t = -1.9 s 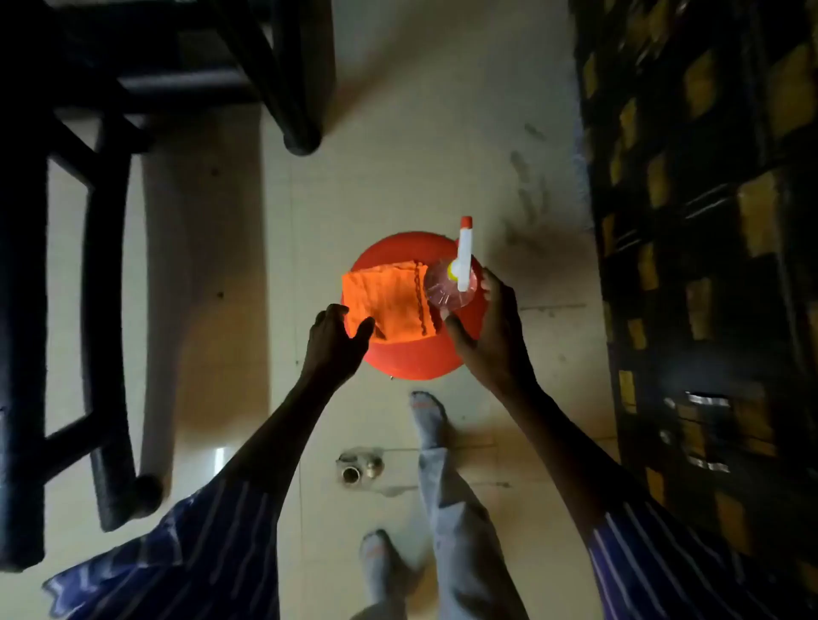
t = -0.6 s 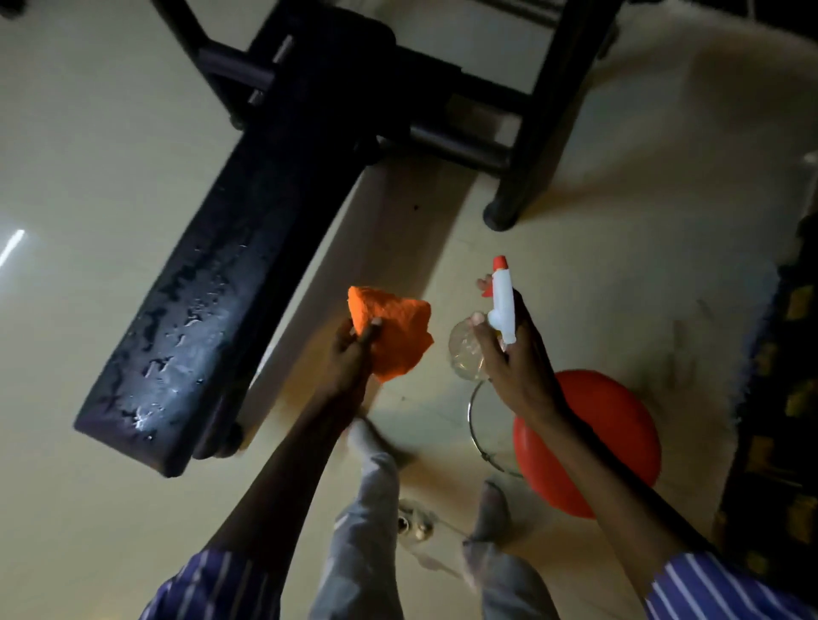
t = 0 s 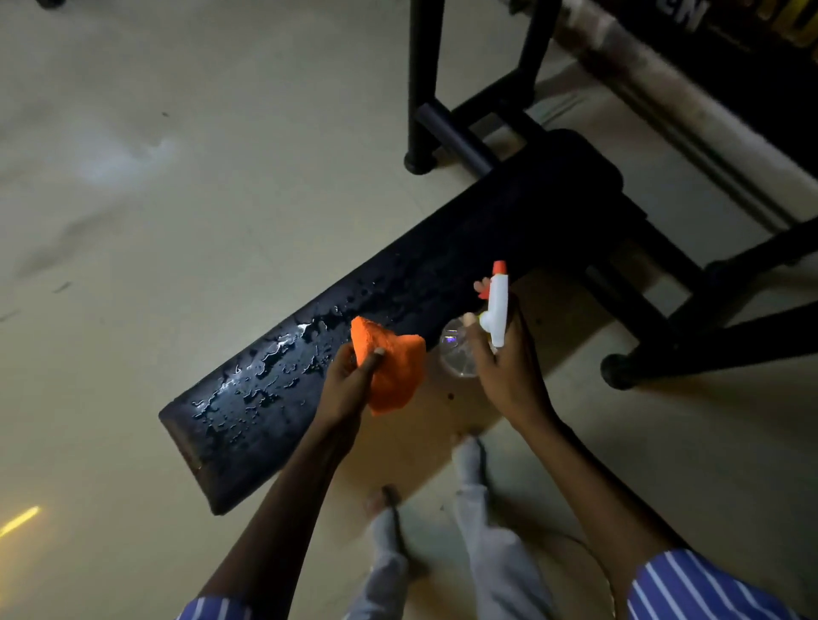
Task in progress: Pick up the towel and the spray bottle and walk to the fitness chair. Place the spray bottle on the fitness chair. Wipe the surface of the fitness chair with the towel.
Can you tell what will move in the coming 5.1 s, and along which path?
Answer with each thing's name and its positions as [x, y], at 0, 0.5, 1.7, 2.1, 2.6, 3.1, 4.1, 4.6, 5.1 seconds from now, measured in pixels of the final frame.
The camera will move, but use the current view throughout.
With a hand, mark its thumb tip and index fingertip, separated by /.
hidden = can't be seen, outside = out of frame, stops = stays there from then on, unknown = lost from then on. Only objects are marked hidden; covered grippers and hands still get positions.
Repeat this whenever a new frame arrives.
orange towel: [390, 364] [386, 317] [345, 273] [347, 315] [358, 299] [351, 304] [298, 335] [275, 357] [255, 379]
clear spray bottle with white and red trigger head: [474, 334] [435, 262] [469, 257] stops
left hand: [382, 348]/[378, 343] [374, 310]/[372, 303] [321, 365]/[311, 361] [308, 384]/[298, 376] [310, 373]/[281, 362] [311, 376]/[281, 364] [282, 396]/[254, 380] [261, 413]/[233, 399] [238, 433]/[208, 424]
right hand: [467, 318]/[484, 286] [422, 244]/[429, 221] [356, 294]/[340, 287] [347, 326]/[351, 317] [342, 298]/[337, 272] [333, 299]/[326, 275] [275, 338]/[271, 315] [256, 363]/[249, 339] [239, 390]/[225, 367]

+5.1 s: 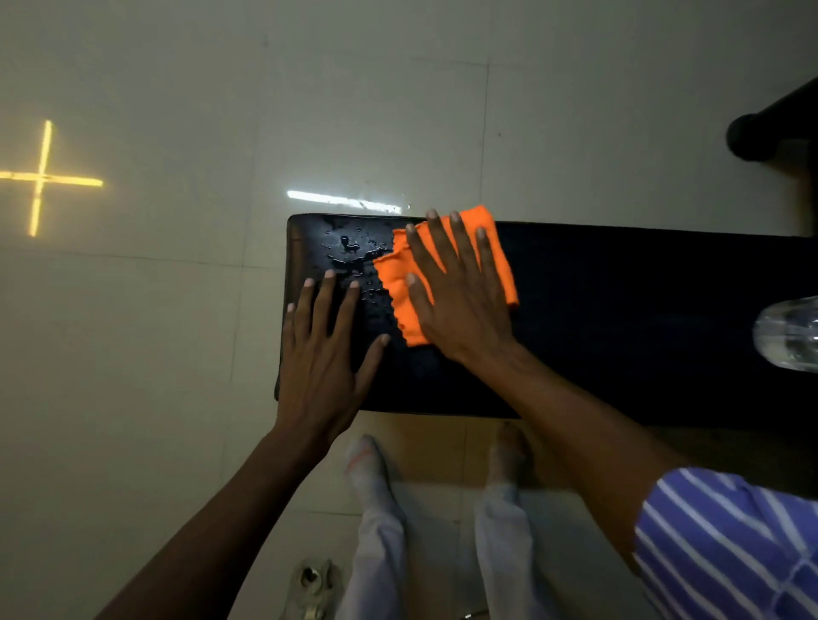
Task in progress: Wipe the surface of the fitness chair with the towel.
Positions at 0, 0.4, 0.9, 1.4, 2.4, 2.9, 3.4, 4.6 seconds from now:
orange towel: [446, 275] [404, 271] [393, 279] [344, 265] [323, 270] [322, 249] [333, 382] [421, 356]
left hand: [377, 332]/[346, 285] [360, 348]/[330, 301] [351, 362]/[317, 317] [313, 365]/[288, 330] [349, 270]/[314, 236] [342, 234]/[312, 201] [358, 379]/[315, 353] [464, 339]/[441, 298]
right hand: [417, 274]/[419, 225] [374, 274]/[368, 225] [361, 288]/[347, 239] [327, 254]/[315, 199] [430, 258]/[423, 213] [430, 259]/[421, 214] [425, 261]/[419, 217] [472, 263]/[459, 222]

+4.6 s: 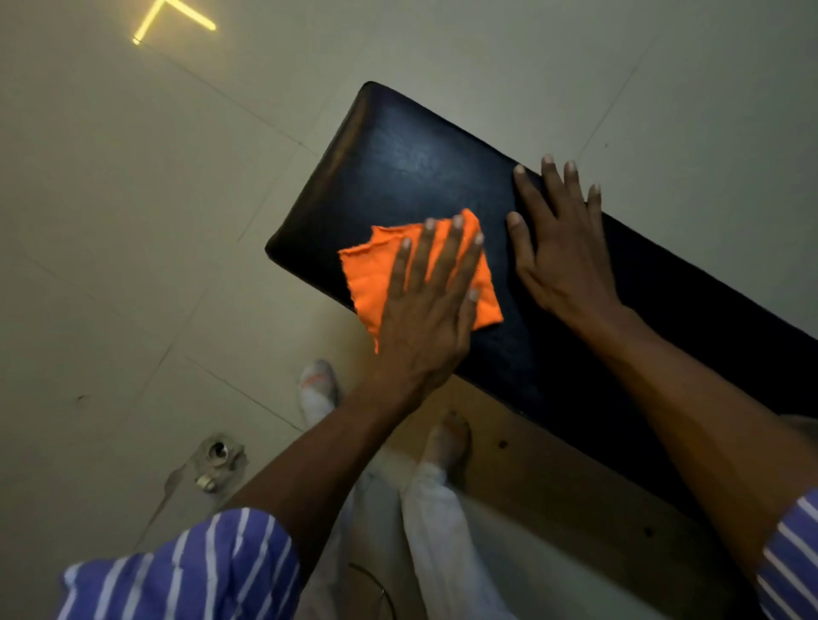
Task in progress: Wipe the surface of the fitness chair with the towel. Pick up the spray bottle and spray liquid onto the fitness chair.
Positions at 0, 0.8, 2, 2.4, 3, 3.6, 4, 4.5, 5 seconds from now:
orange towel: [419, 277] [437, 280] [591, 371] [668, 407] [726, 344] [653, 399] [680, 410] [663, 406] [663, 404]
left hand: [469, 283]/[469, 230] [366, 226]/[375, 173] [490, 307]/[516, 256] [559, 345]/[590, 294] [606, 356]/[632, 306] [622, 358]/[637, 307] [685, 375]/[694, 327] [725, 448]/[742, 405] [768, 479]/[763, 418]
right hand: [518, 212]/[526, 166] [395, 263]/[432, 217] [597, 353]/[656, 338] [673, 391]/[727, 373] [746, 332]/[794, 310] [650, 403]/[693, 365] [712, 440]/[715, 416] outside outside

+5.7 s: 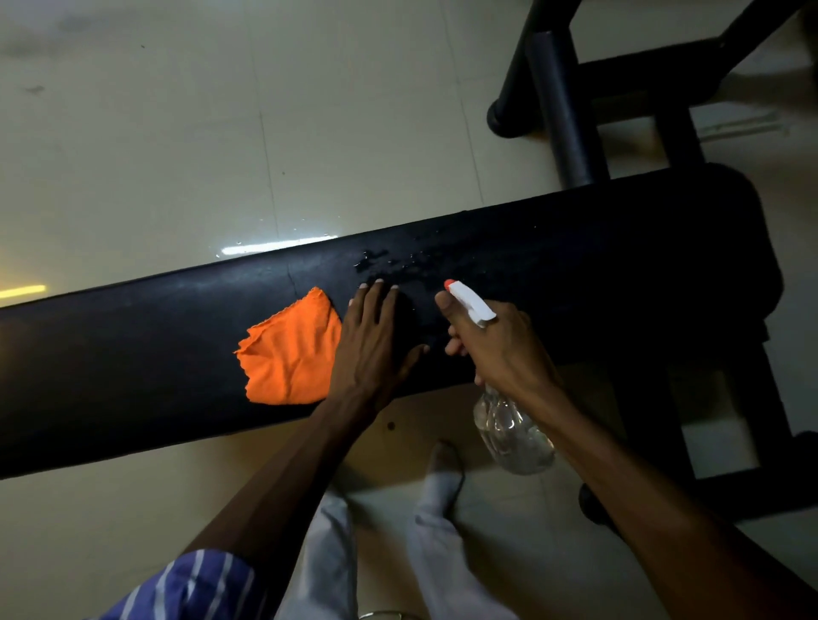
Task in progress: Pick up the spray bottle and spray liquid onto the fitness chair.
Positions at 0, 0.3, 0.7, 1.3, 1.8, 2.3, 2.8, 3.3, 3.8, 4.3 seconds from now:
clear spray bottle with white and red trigger head: [500, 390] [555, 394] [641, 381] [750, 407] [722, 465] [661, 490] [583, 495] [499, 486] [364, 392] [144, 289]
left hand: [425, 343]/[392, 290] [485, 338]/[455, 277] [551, 338]/[533, 269] [566, 342]/[559, 277] [562, 349]/[554, 283] [538, 362]/[530, 300] [472, 361]/[456, 302] [409, 354]/[395, 299] [270, 330]/[248, 283] [195, 371]/[169, 321]
right hand: [442, 289]/[453, 330] [514, 289]/[512, 325] [641, 267]/[623, 295] [802, 297]/[759, 312] [763, 360]/[718, 371] [684, 388]/[643, 406] [553, 400]/[563, 450] [457, 406]/[476, 446] [318, 325]/[345, 351] [85, 283]/[120, 255]

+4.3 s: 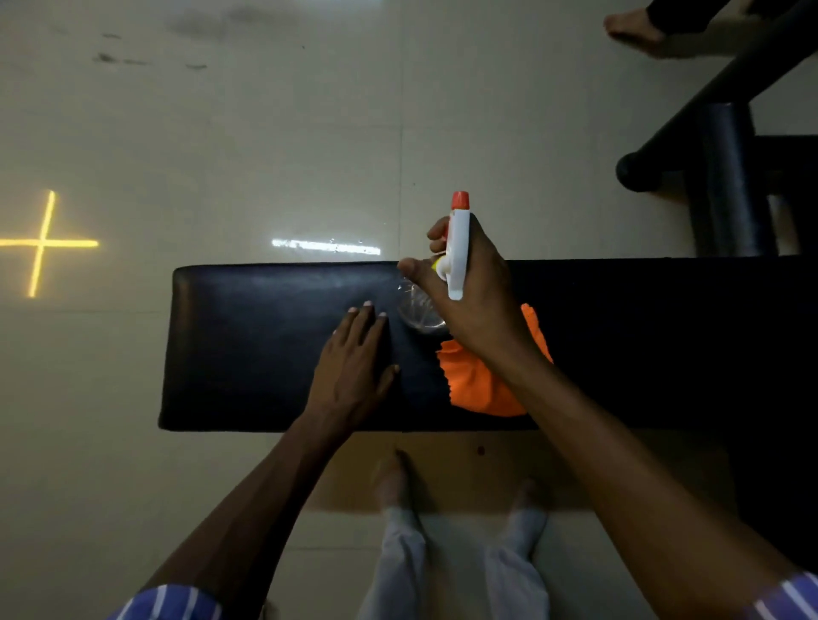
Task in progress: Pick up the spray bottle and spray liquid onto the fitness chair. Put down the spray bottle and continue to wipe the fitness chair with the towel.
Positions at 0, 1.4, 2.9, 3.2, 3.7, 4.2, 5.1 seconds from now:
orange towel: [492, 367] [660, 295] [597, 293] [591, 320] [619, 305] [662, 320] [722, 294]
clear spray bottle with white and red trigger head: [435, 279] [385, 291] stops
left hand: [399, 363]/[379, 309] [493, 364]/[482, 341] [524, 328]/[513, 288] [525, 328]/[511, 288] [549, 320]/[535, 279] [596, 321]/[582, 279] [635, 318]/[622, 277]
right hand: [404, 263]/[434, 243] [670, 286]/[671, 270] [579, 293]/[586, 256] [571, 327]/[575, 287] [602, 316]/[600, 277] [649, 332]/[647, 292] [709, 306]/[705, 268]

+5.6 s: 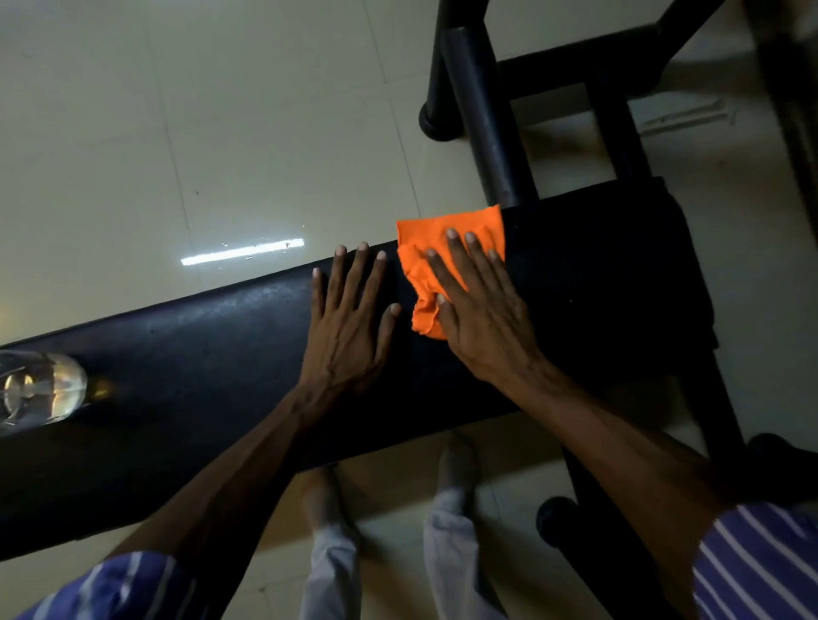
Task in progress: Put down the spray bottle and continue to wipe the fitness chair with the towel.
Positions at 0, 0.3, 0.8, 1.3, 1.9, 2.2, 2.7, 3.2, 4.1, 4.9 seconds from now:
orange towel: [451, 268] [526, 224] [583, 213] [598, 245] [627, 245] [655, 219] [669, 254] [677, 287] [672, 293] [655, 321]
left hand: [389, 305]/[374, 256] [418, 298]/[406, 248] [458, 297]/[449, 248] [498, 287]/[490, 236] [525, 276]/[521, 226] [563, 265]/[563, 213] [581, 265]/[583, 216] [582, 265]/[583, 216] [572, 276]/[577, 227] [545, 295]/[550, 247]
right hand: [443, 294]/[434, 246] [516, 227]/[520, 181] [572, 217]/[583, 172] [560, 254]/[598, 205] [609, 256]/[619, 210] [653, 224]/[673, 183] [670, 268]/[695, 231] [673, 303]/[704, 271] [648, 294]/[690, 269] [626, 316]/[672, 291]

